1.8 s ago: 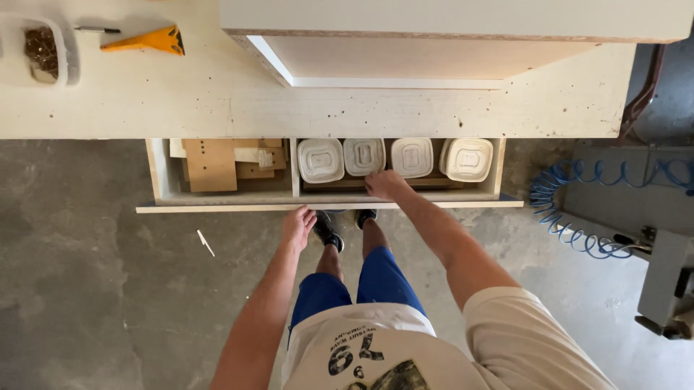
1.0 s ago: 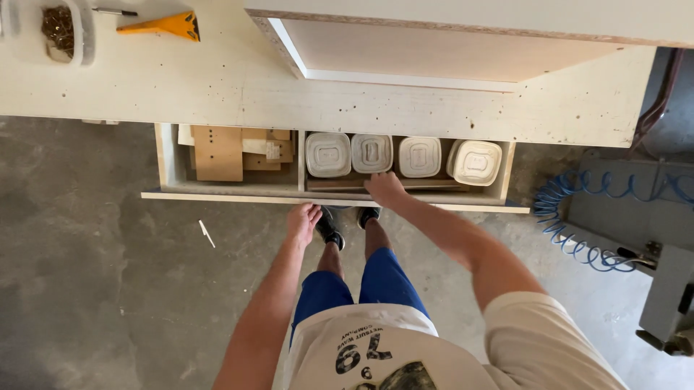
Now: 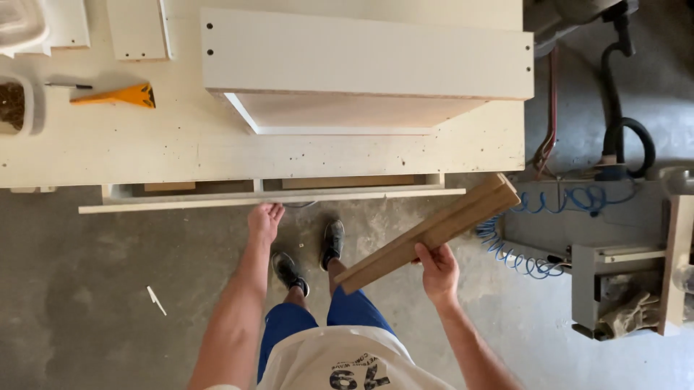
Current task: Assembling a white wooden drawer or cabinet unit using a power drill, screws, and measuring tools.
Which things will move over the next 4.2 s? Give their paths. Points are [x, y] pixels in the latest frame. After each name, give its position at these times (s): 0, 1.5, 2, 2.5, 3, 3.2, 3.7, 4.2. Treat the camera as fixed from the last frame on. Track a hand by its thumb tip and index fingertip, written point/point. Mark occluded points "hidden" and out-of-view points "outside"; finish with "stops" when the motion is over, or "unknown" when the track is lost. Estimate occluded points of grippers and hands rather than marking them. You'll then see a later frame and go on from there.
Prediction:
grey-topped wooden marking jig: [428, 234] [367, 163] [386, 107] [379, 94] [385, 61] [365, 40] [351, 25] [342, 73]
assembled white drawer box: [363, 76] [363, 76] [363, 76] [371, 75] [381, 69] [380, 46] [345, 88] [332, 122]
left hand: [271, 203]/[273, 200] [217, 195]/[192, 145] [264, 127]/[198, 68] [337, 125]/[330, 115] [379, 37]/[362, 37] outside [382, 19]/[380, 19] [363, 66]/[367, 62]
right hand: [421, 246]/[424, 249] [525, 155]/[527, 145] [526, 101]/[533, 85] [454, 145]/[470, 42] [427, 128]/[444, 44] [429, 90]/[453, 33] [357, 90]/[352, 103] [336, 121]/[318, 128]

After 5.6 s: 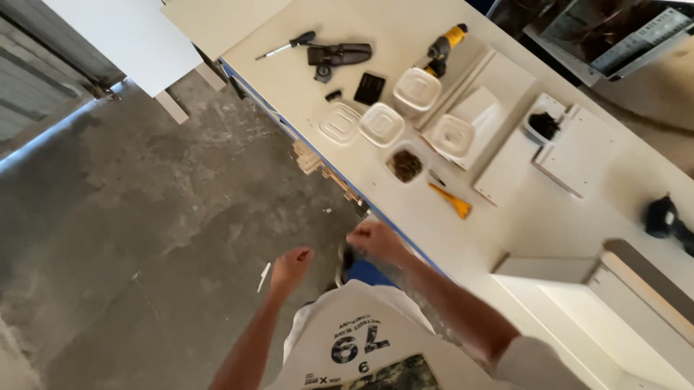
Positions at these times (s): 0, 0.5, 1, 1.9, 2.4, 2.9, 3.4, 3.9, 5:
grey-topped wooden marking jig: [656, 284] [656, 284] [656, 284] [656, 284] [656, 284] [631, 309] [620, 307] [652, 322] [671, 334]
black pen: hidden hidden [295, 36] [407, 282] outside outside [684, 386] [676, 389] [600, 297]
left hand: [311, 255]/[311, 252] [260, 163]/[259, 164] [256, 92]/[258, 100] [372, 250]/[380, 253] [654, 277]/[652, 272] [647, 305]/[632, 293] [634, 302]/[620, 297] [663, 325]/[642, 310] [692, 348]/[652, 325]
right hand: [348, 237]/[350, 237] [322, 53]/[319, 55] [298, 39]/[299, 39] [390, 268]/[392, 266] [511, 367]/[512, 367] [654, 365]/[658, 359] [673, 358]/[674, 353] [666, 364]/[663, 355] [586, 281]/[594, 279]

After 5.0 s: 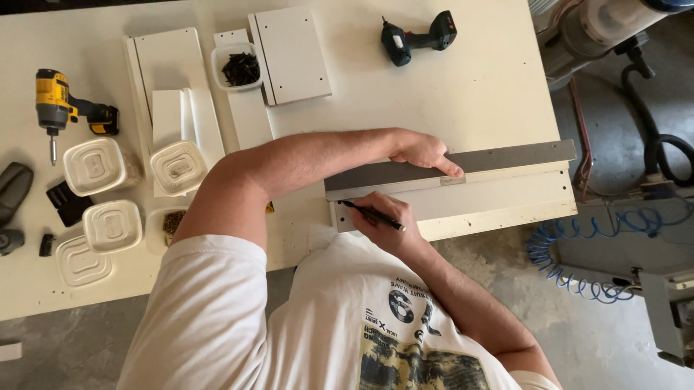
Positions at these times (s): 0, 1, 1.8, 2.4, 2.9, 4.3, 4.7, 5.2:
grey-topped wooden marking jig: [450, 168] [435, 166] [433, 169] [441, 167] [453, 167] [389, 99] [386, 120] [376, 121]
assembled white drawer box: [452, 197] [452, 197] [452, 197] [452, 197] [452, 197] [452, 197] [452, 197] [442, 181]
black pen: [372, 214] [464, 198] [585, 178] [592, 176] [595, 177] [541, 269] [451, 240] [442, 213]
left hand: [462, 176]/[441, 165] [453, 167]/[434, 158] [448, 170]/[426, 150] [450, 168]/[429, 156] [455, 169]/[431, 153] [379, 117]/[368, 103] [374, 135]/[366, 124] [365, 133]/[358, 122]
right hand: [354, 213]/[355, 206] [445, 195]/[449, 185] [561, 176]/[566, 170] [567, 175]/[574, 171] [572, 175]/[578, 170] [540, 239]/[512, 245] [459, 220]/[462, 206] [440, 192]/[443, 203]

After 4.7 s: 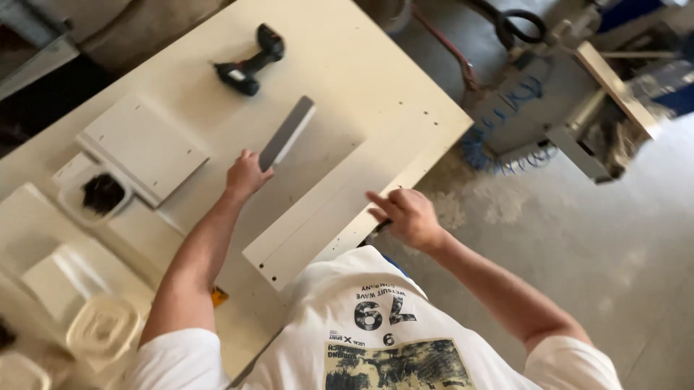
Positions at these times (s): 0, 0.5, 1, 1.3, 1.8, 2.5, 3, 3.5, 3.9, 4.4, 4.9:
grey-topped wooden marking jig: [260, 163] [254, 166] [241, 210] [241, 210] [241, 210] [241, 210] [241, 210] [264, 167] [265, 156] [335, 157] [358, 164]
assembled white drawer box: [342, 197] [335, 191] [328, 171] [322, 100] [358, 131] [345, 174] [374, 177] [373, 187] stops
black pen: [378, 229] [358, 210] [375, 138] [468, 25] [392, 148] [371, 197] [411, 198] [447, 207] [455, 208] [447, 191] [430, 177]
left hand: [270, 170]/[258, 164] [264, 170]/[252, 165] [265, 206]/[273, 196] [268, 178]/[276, 167] [377, 69]/[356, 90] [369, 117]/[350, 128] [393, 134]/[374, 147] [281, 165]/[262, 154] [270, 159]/[255, 145] [338, 157]/[323, 142] [360, 172]/[345, 145]
right hand: [374, 208]/[368, 196] [344, 195]/[354, 201] [370, 123]/[378, 123] [437, 11]/[475, 33] [378, 144]/[384, 159] [361, 193]/[364, 207] [396, 194]/[394, 201] [432, 196]/[427, 205] [439, 196]/[435, 203] [429, 181]/[423, 187] [413, 169]/[407, 172]

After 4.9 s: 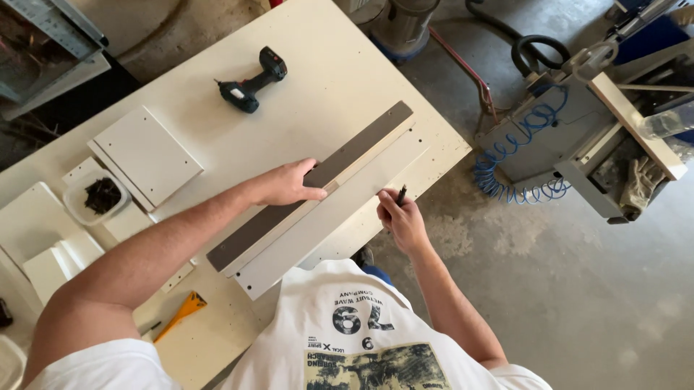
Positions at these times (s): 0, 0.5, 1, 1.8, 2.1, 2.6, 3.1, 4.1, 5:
grey-topped wooden marking jig: [314, 186] [305, 189] [303, 188] [306, 188] [311, 187] [306, 189] [309, 188] [302, 183] [261, 162]
black pen: [398, 203] [412, 219] [287, 266] [279, 267] [286, 258] [352, 199] [418, 140] [477, 149] [424, 253]
left hand: [322, 194]/[315, 165] [328, 182]/[328, 157] [335, 184]/[333, 156] [338, 182]/[334, 154] [338, 179]/[335, 152] [332, 180]/[332, 154] [328, 180]/[327, 155] [312, 170]/[303, 162] [266, 172]/[254, 167]
right hand: [381, 193]/[375, 196] [401, 191]/[386, 205] [269, 273]/[264, 265] [264, 273]/[260, 265] [271, 267]/[267, 257] [336, 206]/[334, 196] [400, 149]/[401, 140] [468, 135]/[454, 149] [409, 249]/[406, 254]

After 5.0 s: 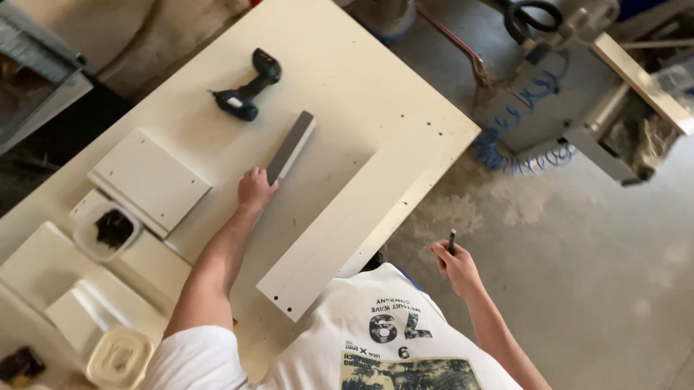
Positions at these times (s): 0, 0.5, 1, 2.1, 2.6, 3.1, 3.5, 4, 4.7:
grey-topped wooden marking jig: [271, 173] [276, 178] [279, 196] stops
assembled white drawer box: [352, 214] [352, 214] [366, 203] outside outside outside outside outside outside
black pen: [451, 247] [437, 205] hidden hidden hidden hidden hidden hidden hidden
left hand: [277, 182]/[264, 178] [274, 188]/[257, 179] [275, 311]/[268, 305] outside outside outside outside outside outside
right hand: [435, 245]/[432, 250] [438, 215]/[436, 221] [422, 155]/[422, 151] [296, 330]/[272, 311] unknown

